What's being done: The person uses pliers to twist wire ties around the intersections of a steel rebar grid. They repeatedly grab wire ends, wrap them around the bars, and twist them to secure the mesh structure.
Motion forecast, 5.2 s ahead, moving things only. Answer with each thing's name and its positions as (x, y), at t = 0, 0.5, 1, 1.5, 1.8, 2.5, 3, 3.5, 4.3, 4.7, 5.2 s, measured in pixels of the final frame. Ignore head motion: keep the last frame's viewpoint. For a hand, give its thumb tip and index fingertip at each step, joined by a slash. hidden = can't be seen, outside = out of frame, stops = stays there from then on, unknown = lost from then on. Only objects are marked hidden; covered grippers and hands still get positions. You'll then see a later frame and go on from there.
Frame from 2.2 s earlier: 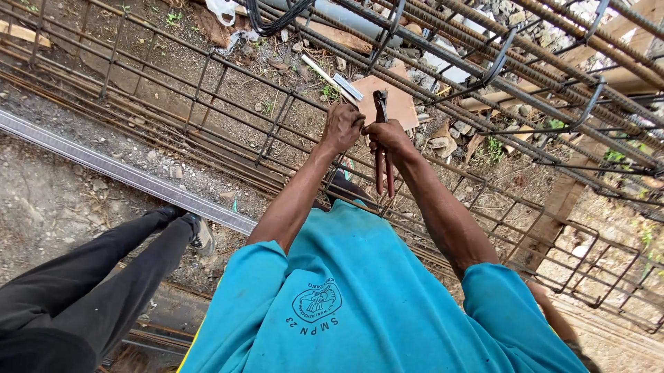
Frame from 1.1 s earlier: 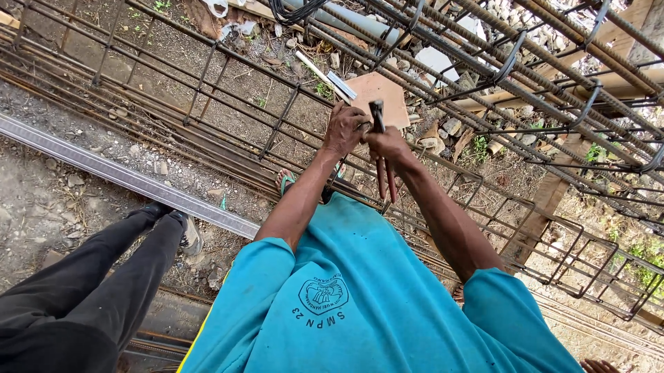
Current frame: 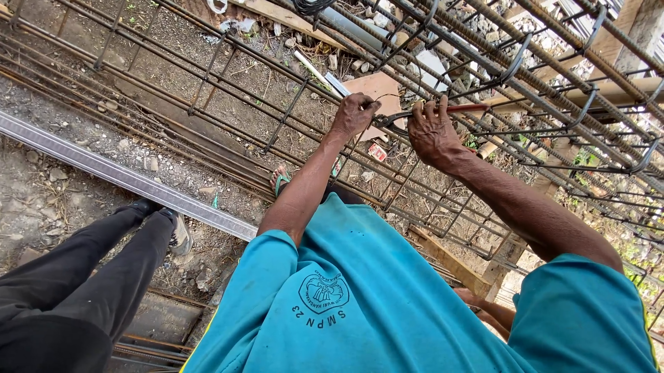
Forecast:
red-handled pliers: (420, 117) (421, 116) (425, 108) (417, 140) (406, 153) (413, 134) (422, 132) (426, 127) (425, 136) (423, 143) (408, 211)
thin tie wire: (382, 99) (384, 100) (385, 98) (381, 118) hidden hidden hidden hidden hidden hidden hidden
left hand: (381, 104)/(377, 109) (384, 105)/(382, 108) (386, 105)/(383, 108) (378, 129)/(388, 116) (400, 145)/(413, 124) (405, 147)/(418, 125) (434, 130)/(428, 124) (419, 135)/(435, 106) (426, 135)/(426, 133) (420, 141)/(421, 135) (413, 199)/(395, 204)
right hand: (420, 134)/(420, 121) (419, 127)/(421, 123) (418, 124)/(420, 115) (405, 148)/(415, 148) (396, 145)/(398, 152) (430, 158)/(431, 157) (445, 143)/(440, 108) (429, 132)/(446, 122) (433, 157)/(449, 146) (433, 162)/(447, 153) (426, 227)/(431, 213)

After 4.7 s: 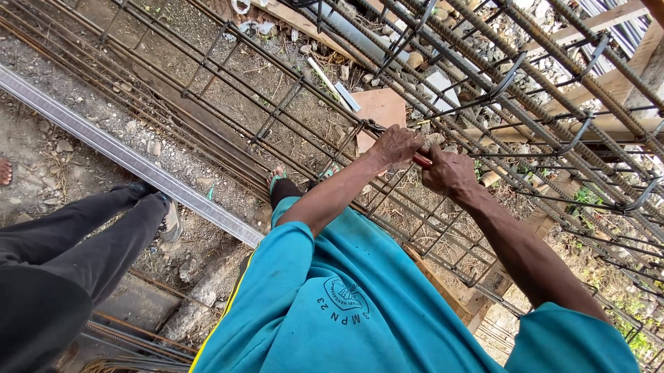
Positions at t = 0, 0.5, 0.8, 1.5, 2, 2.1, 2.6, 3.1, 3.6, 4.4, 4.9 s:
red-handled pliers: (413, 154) (387, 219) (362, 256) (357, 270) (416, 277) (441, 280) (445, 299) (439, 293) (429, 290) (422, 240) (406, 226)
thin tie wire: hidden hidden hidden hidden hidden (390, 284) (415, 287) (418, 275) (410, 270) (389, 223) (371, 219)
left hand: (411, 153)/(413, 148) (391, 207)/(375, 211) (361, 244)/(346, 247) (351, 275)/(350, 275) (393, 293)/(384, 290) (386, 286)/(379, 282) (412, 289)/(407, 288) (374, 222)/(375, 211) (377, 216)/(372, 214) (377, 216)/(372, 216) (351, 215)/(353, 210)
right hand: (419, 174)/(434, 166) (403, 238)/(411, 225) (376, 271)/(380, 250) (354, 259)/(369, 284) (401, 279)/(411, 286) (424, 284)/(431, 282) (428, 294)/(428, 294) (423, 279)/(421, 284) (415, 276)/(412, 274) (411, 245)/(406, 239) (395, 233)/(393, 225)

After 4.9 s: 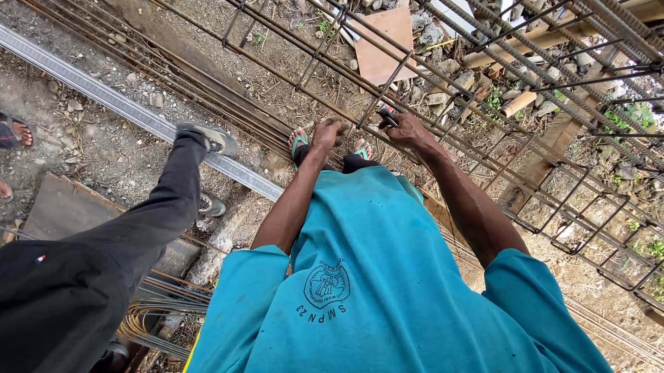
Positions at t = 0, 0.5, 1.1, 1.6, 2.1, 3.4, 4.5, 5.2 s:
red-handled pliers: (397, 126) (383, 123) (381, 125) (382, 124) (384, 120) (384, 123) (386, 143) (394, 145)
thin tie wire: (359, 124) (353, 126) (352, 127) (351, 124) (353, 121) (362, 119) (374, 121) (375, 129)
left hand: (338, 122)/(342, 119) (342, 115)/(341, 114) (334, 117)/(338, 119) (331, 113)/(336, 114) (337, 110)/(342, 114) (356, 112)/(357, 117) (380, 119)/(383, 117) (374, 130)/(375, 131)
right hand: (384, 133)/(383, 128) (371, 129)/(369, 126) (374, 133)/(372, 132) (376, 131)/(373, 131) (376, 126)/(374, 130) (375, 127)/(369, 127) (375, 134)/(371, 134) (380, 133)/(374, 132)

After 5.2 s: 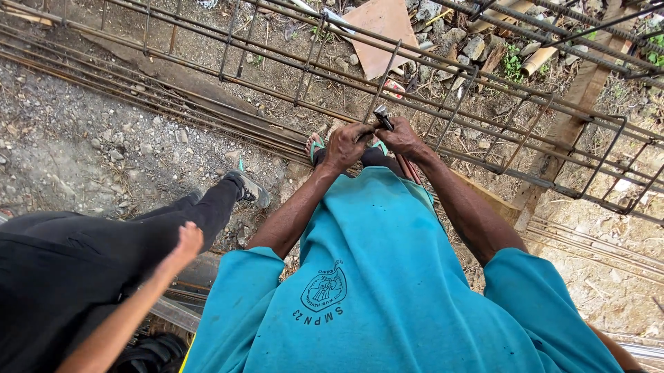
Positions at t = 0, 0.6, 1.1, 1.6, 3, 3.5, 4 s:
left hand: (371, 133)/(373, 134) (369, 136)/(358, 143) (378, 140)/(379, 143) (382, 134)/(386, 143) (357, 138)/(343, 117) (356, 133)/(339, 113) (340, 119)/(350, 115)

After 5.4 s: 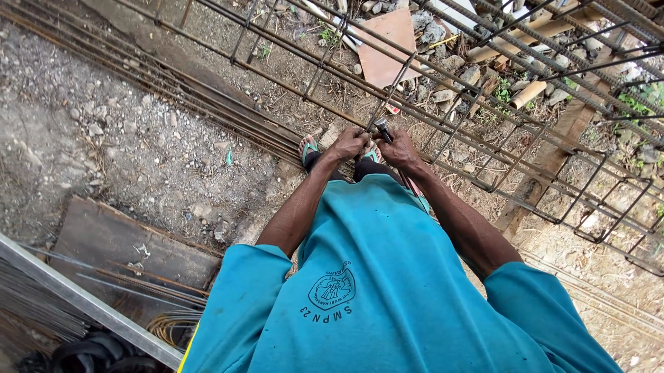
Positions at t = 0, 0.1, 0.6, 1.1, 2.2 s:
red-handled pliers: (395, 152) (393, 152) (380, 170) (359, 149) (403, 166)
left hand: (368, 135)/(368, 144) (366, 136)/(367, 147) (358, 122)/(363, 111) (362, 123)/(362, 126) (365, 136)/(363, 147)
right hand: (377, 143)/(371, 140) (379, 144)/(373, 141) (369, 163)/(368, 162) (349, 150)/(350, 153) (383, 147)/(386, 145)

